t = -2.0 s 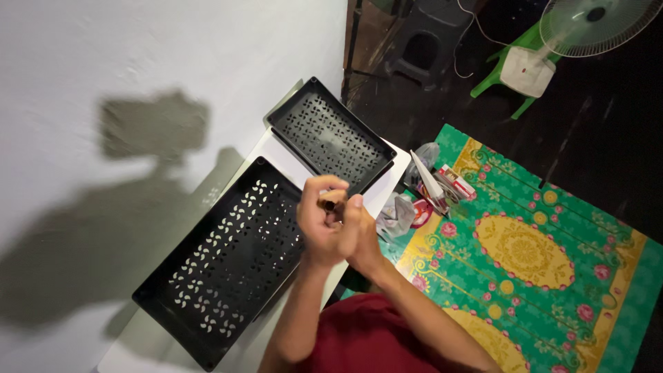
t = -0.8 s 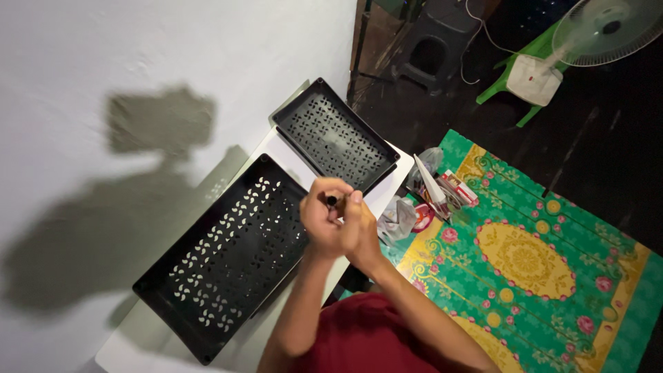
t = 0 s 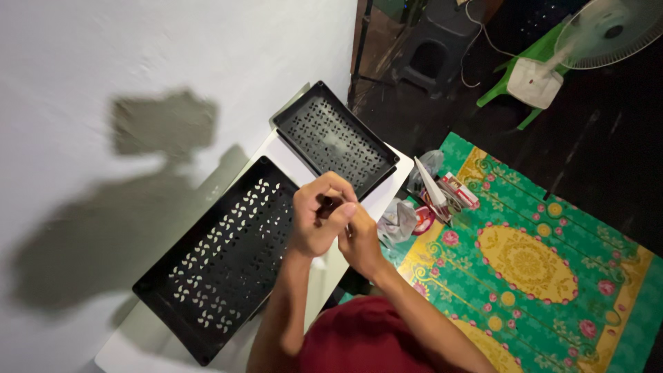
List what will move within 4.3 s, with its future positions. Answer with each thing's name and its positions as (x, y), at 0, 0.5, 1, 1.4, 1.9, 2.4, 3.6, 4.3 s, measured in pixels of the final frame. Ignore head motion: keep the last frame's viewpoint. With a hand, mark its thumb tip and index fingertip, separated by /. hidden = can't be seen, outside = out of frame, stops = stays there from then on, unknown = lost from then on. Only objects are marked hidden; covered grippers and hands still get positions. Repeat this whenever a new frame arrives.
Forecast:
left hand: (353, 205)/(350, 200) (352, 203)/(348, 205) (349, 200)/(345, 199) (350, 198)/(345, 202) (348, 195)/(345, 199) (353, 199)/(348, 200) (347, 200)/(343, 201) (344, 203)/(334, 188)
right hand: (340, 223)/(335, 209) (337, 225)/(327, 212) (329, 219)/(333, 203) (333, 219)/(334, 207) (333, 222)/(331, 207) (332, 222)/(333, 208) (333, 224)/(326, 214) (326, 223)/(331, 221)

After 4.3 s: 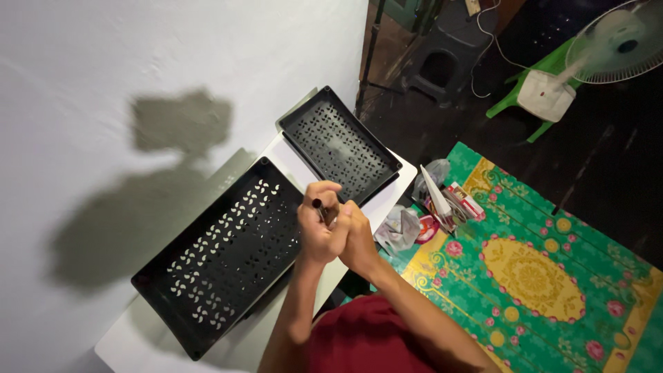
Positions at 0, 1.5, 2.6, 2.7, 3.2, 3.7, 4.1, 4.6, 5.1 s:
black tube rod: (320, 209) (324, 207) (321, 203) (324, 199) (322, 202) (324, 203) (324, 200) (324, 201) (328, 191)
left hand: (346, 206)/(337, 191) (355, 202)/(337, 175) (348, 189)/(337, 187) (350, 191)/(344, 191) (346, 199)/(336, 188) (351, 202)/(341, 192) (349, 203)/(346, 200) (351, 198)/(347, 199) (353, 191)/(341, 180)
right hand: (328, 226)/(333, 223) (333, 220)/(329, 211) (327, 219)/(331, 204) (329, 219)/(331, 201) (327, 224)/(331, 212) (329, 220)/(336, 214) (336, 222)/(331, 209) (333, 225)/(329, 207) (335, 207)/(337, 203)

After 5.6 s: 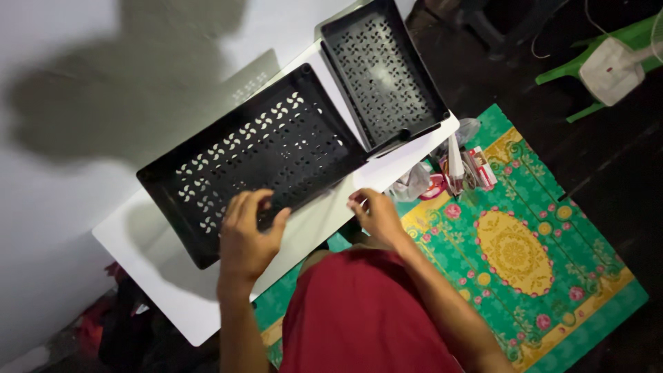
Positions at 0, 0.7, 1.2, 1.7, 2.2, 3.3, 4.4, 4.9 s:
large black perforated tray: (252, 161) (247, 174) (226, 178) (225, 175) (232, 174) (221, 178) (221, 177) (228, 176)
black tube rod: hidden hidden (340, 203) (344, 205) (290, 253) (207, 257) (185, 302) (179, 294)
left hand: (285, 210)/(270, 194) (244, 252)/(242, 246) (248, 246)/(245, 245) (237, 252)/(233, 244) (228, 261)/(228, 251) (225, 266)/(214, 257) (216, 289)/(215, 269) (223, 279)/(219, 266)
right hand: (349, 203)/(351, 197) (298, 196)/(292, 187) (309, 202)/(304, 193) (341, 239)/(342, 241) (250, 263)/(252, 257) (192, 282)/(199, 272) (206, 300)/(186, 289) (204, 290)/(195, 284)

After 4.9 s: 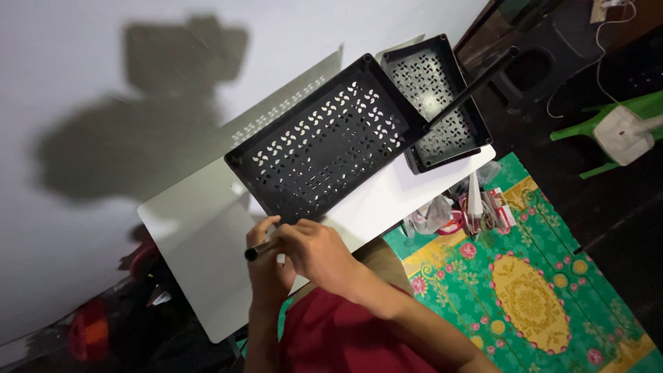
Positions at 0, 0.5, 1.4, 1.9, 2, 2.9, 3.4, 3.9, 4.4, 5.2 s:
black tube rod: (263, 249) (264, 246) (265, 233) (272, 242) (268, 235) (262, 236) (257, 240) (262, 236) (258, 236) (256, 241)
left hand: (288, 250)/(287, 237) (285, 244)/(287, 232) (296, 238)/(287, 224) (291, 239)/(287, 237) (289, 235)/(284, 233) (297, 236)/(285, 229) (285, 234)/(277, 227) (293, 237)/(288, 237) (273, 230)/(266, 233) (289, 244)/(280, 235)
right hand: (284, 249)/(279, 240) (284, 257)/(266, 239) (285, 243)/(275, 222) (286, 245)/(276, 231) (285, 251)/(274, 233) (266, 243)/(255, 227) (273, 246)/(261, 230) (279, 248)/(260, 225) (270, 246)/(262, 227) (271, 246)/(260, 232)

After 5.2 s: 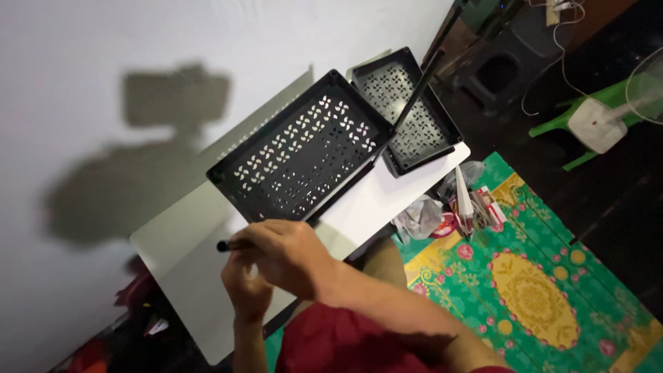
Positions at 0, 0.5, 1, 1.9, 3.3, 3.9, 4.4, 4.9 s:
left hand: (272, 254)/(263, 246) (253, 256)/(255, 248) (272, 252)/(264, 253) (269, 249)/(262, 249) (275, 243)/(263, 241) (285, 244)/(265, 240) (280, 242)/(264, 236) (277, 248)/(265, 241)

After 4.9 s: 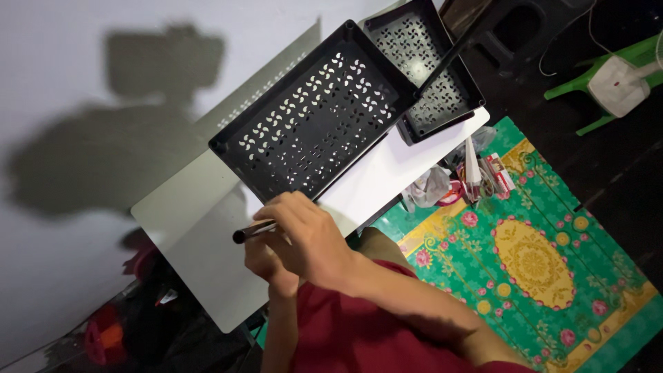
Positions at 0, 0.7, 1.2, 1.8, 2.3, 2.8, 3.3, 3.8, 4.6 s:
large black perforated tray: (313, 118) (316, 122) (316, 128) (314, 126) (320, 125) (320, 122) (318, 123) (323, 125) (322, 128)
black tube rod: (255, 230) (258, 233) (248, 239) (251, 237) (257, 235) (259, 233) (264, 233) (279, 225) (278, 222)
right hand: (267, 236)/(265, 218) (276, 236)/(271, 218) (263, 239)/(260, 223) (265, 245)/(260, 226) (271, 244)/(264, 226) (270, 238)/(270, 221) (274, 239)/(271, 223) (281, 230)/(285, 218) (288, 231)/(277, 219)

